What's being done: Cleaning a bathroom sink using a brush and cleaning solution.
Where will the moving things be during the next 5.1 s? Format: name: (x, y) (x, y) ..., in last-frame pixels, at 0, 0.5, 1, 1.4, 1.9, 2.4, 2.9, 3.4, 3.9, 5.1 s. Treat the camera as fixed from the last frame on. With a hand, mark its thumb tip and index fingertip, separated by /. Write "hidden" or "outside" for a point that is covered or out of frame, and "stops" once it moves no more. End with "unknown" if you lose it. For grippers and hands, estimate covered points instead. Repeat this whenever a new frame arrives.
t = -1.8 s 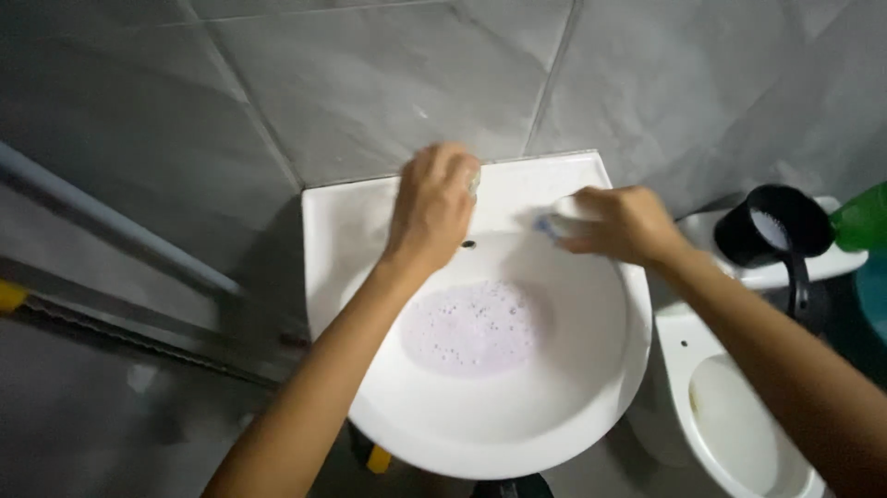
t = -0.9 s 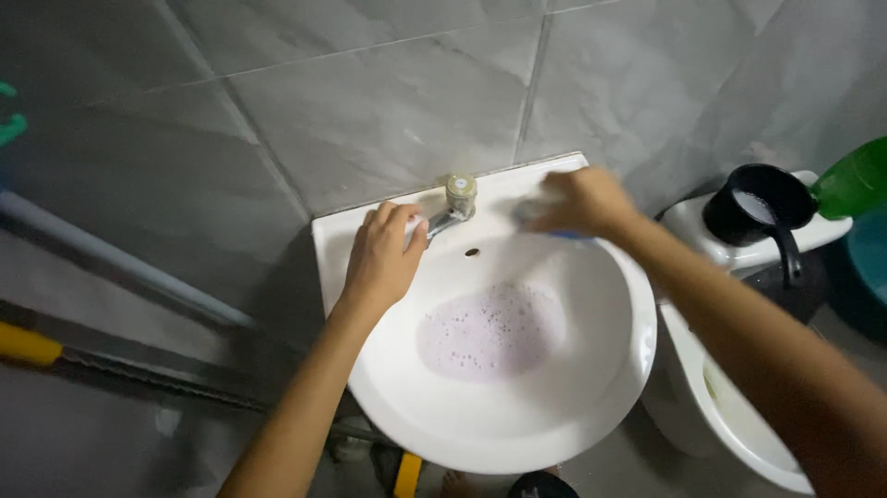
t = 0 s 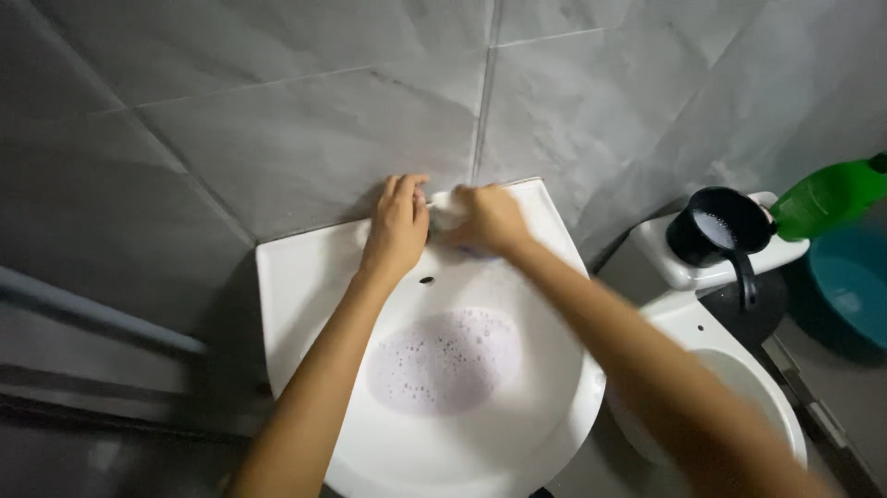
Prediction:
white scrub brush with blue bristles: (452, 220) (471, 215) (456, 216) (473, 210) (506, 205) (518, 214) (504, 228) (493, 226) (475, 256) (550, 233)
left hand: (421, 198)/(423, 181) (421, 196)/(420, 191) (415, 198)/(419, 196) (416, 196)/(418, 196) (418, 196)/(420, 197) (418, 198)/(419, 199) (419, 198)/(421, 199) (417, 199)/(419, 199) (401, 216)/(394, 207) (552, 215)/(536, 192)
right hand: (445, 236)/(459, 196) (459, 224)/(478, 200) (444, 225)/(469, 197) (457, 219)/(476, 188) (491, 215)/(510, 188) (492, 226)/(516, 197) (482, 245)/(506, 206) (469, 233)/(493, 203) (471, 259)/(482, 228) (546, 234)/(551, 221)

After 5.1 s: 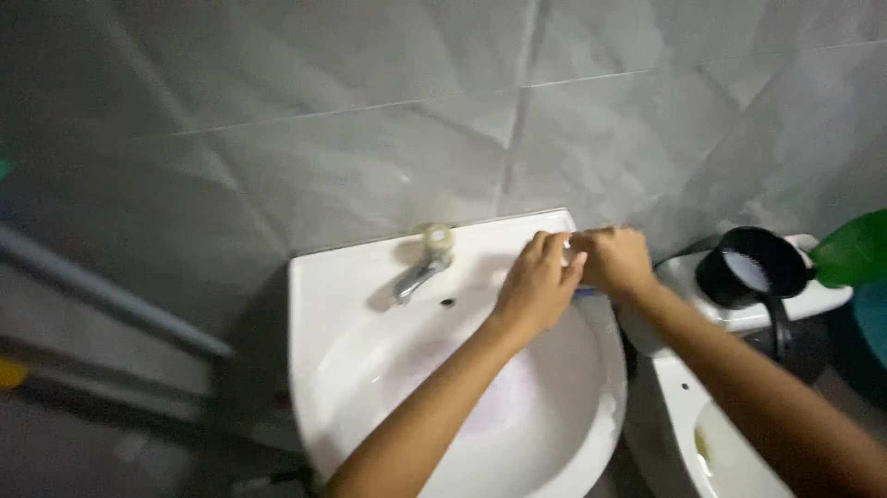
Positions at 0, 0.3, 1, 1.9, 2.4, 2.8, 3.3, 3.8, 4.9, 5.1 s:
white scrub brush with blue bristles: (577, 268) (556, 238) hidden hidden hidden hidden hidden hidden (474, 417) (455, 361)
left hand: (581, 254)/(565, 229) (544, 193)/(543, 203) (548, 202)/(544, 207) (508, 247)/(501, 236) (515, 251)/(508, 239) (497, 230)/(490, 218) (557, 220)/(554, 205) (510, 231)/(507, 212) (429, 412)/(421, 413) (416, 390)/(426, 377)
right hand: (572, 267)/(578, 253) (547, 215)/(547, 210) (544, 215)/(544, 217) (512, 258)/(516, 252) (520, 263)/(524, 256) (484, 226)/(494, 233) (560, 225)/(564, 220) (528, 233)/(532, 225) (478, 431)/(464, 404) (476, 379)/(458, 327)

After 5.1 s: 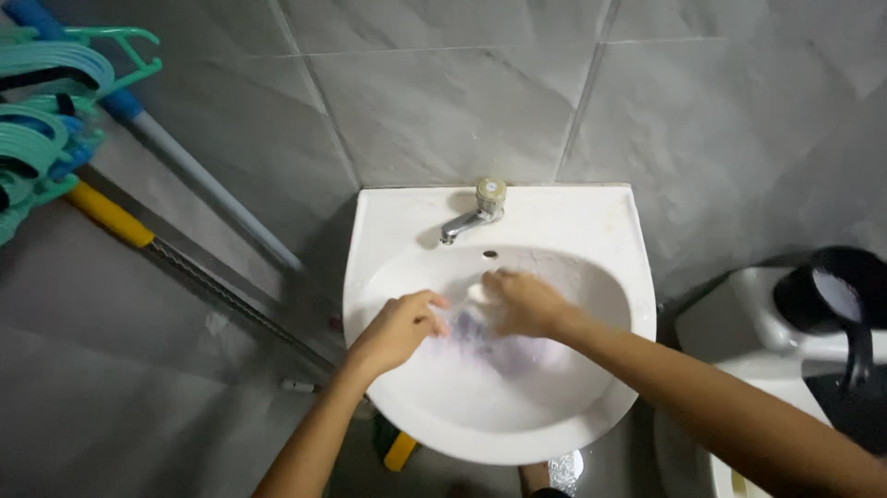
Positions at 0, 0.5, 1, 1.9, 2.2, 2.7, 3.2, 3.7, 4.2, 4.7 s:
white scrub brush with blue bristles: (477, 313) (407, 310) (509, 327) (493, 306) (494, 323) (482, 327) (640, 267) (629, 208) (638, 255) hidden
left hand: (434, 322)/(446, 315) (436, 309)/(439, 298) (411, 313)/(415, 300) (384, 317)/(388, 299) (393, 327)/(396, 309) (482, 285)/(472, 260) (634, 228)/(621, 233) (625, 169)/(616, 188) (643, 207)/(622, 234) (572, 394)/(553, 411)
right hand: (492, 332)/(487, 284) (404, 315)/(405, 302) (501, 347)/(501, 295) (495, 322)/(497, 285) (488, 356)/(497, 298) (474, 323)/(462, 298) (626, 273)/(631, 247) (625, 176)/(628, 175) (639, 226)/(648, 227) (569, 405)/(580, 421)

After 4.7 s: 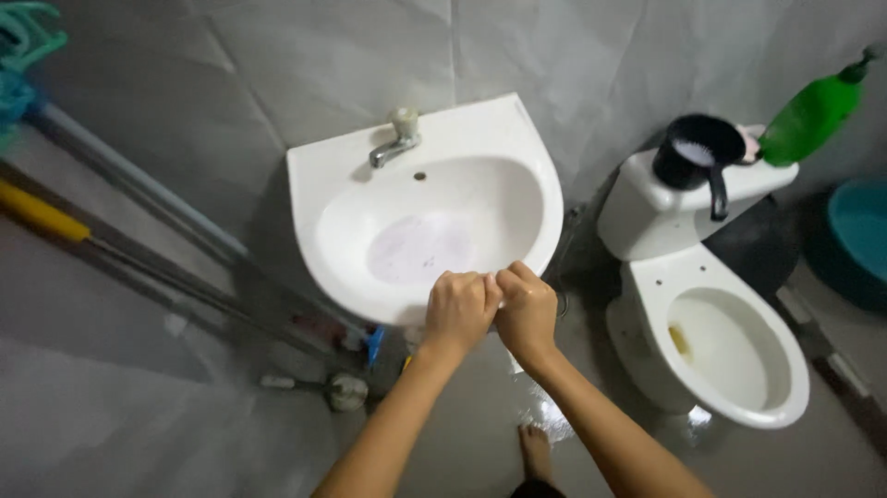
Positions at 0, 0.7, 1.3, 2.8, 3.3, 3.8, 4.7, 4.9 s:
white scrub brush with blue bristles: hidden hidden hidden (532, 144) hidden hidden hidden (547, 208)
left hand: (491, 273)/(483, 296) (548, 161)/(536, 184) (519, 107)/(509, 132) (527, 112)/(519, 135) (517, 85)/(508, 113) (570, 174)/(556, 197) (556, 215)/(547, 231) (544, 170)/(535, 193)
right hand: (493, 285)/(504, 294) (543, 164)/(554, 176) (521, 116)/(525, 120) (524, 125)/(533, 123) (518, 87)/(524, 95) (563, 180)/(573, 188) (549, 219)/(557, 225) (542, 175)/(549, 176)

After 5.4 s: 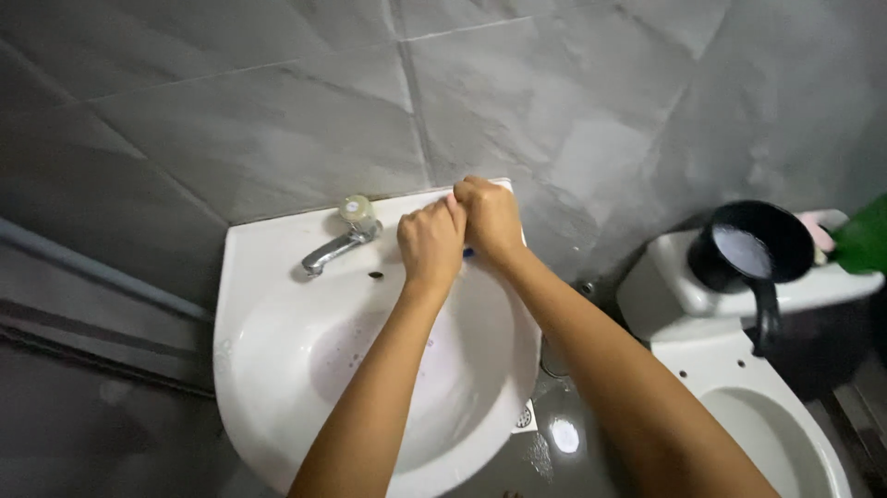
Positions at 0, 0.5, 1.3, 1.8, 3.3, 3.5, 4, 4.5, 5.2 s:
white scrub brush with blue bristles: (467, 238) (459, 230) hidden hidden (501, 246) (478, 314) outside (475, 473) (539, 235)
left hand: (456, 201)/(451, 225) (446, 184)/(442, 208) (507, 389)/(496, 404) (439, 486)/(430, 494) (491, 202)/(482, 230) (516, 277)/(508, 302) outside (458, 455)/(450, 488) (529, 202)/(518, 233)
right hand: (449, 206)/(461, 208) (444, 190)/(457, 198) (504, 388)/(518, 405) (437, 487)/outside (482, 206)/(502, 215) (515, 281)/(531, 288) outside (452, 448)/(459, 456) (522, 205)/(537, 213)

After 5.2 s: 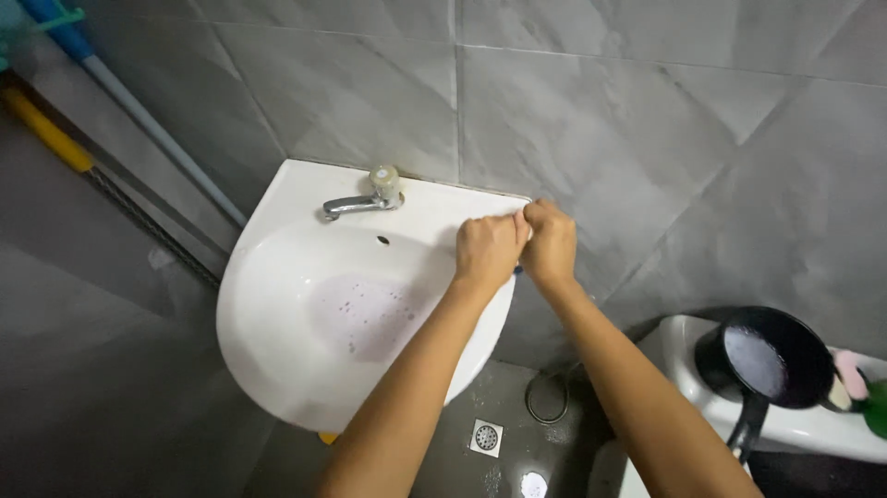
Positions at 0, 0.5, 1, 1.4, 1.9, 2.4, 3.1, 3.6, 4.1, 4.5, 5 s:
white scrub brush with blue bristles: (524, 246) (514, 277) (524, 228) (516, 313) (527, 227) (533, 236) (463, 407) (486, 338) (505, 279) (518, 238) (513, 252)
left hand: (524, 214)/(509, 240) (517, 253)/(501, 271) (523, 192)/(514, 217) (512, 282)/(503, 312) (524, 193)/(513, 220) (532, 209)/(517, 237) (451, 379)/(443, 402) (361, 413)/(356, 439) (516, 234)/(507, 262) (509, 195)/(501, 225) (503, 216)/(499, 243)
right hand: (517, 214)/(528, 226) (512, 265)/(518, 258) (521, 195)/(530, 204) (509, 288)/(520, 301) (524, 199)/(531, 206) (530, 219)/(540, 225) (453, 393)/(454, 394) (375, 414)/(366, 411) (509, 237)/(516, 246) (507, 195)/(516, 203) (505, 223)/(515, 230)

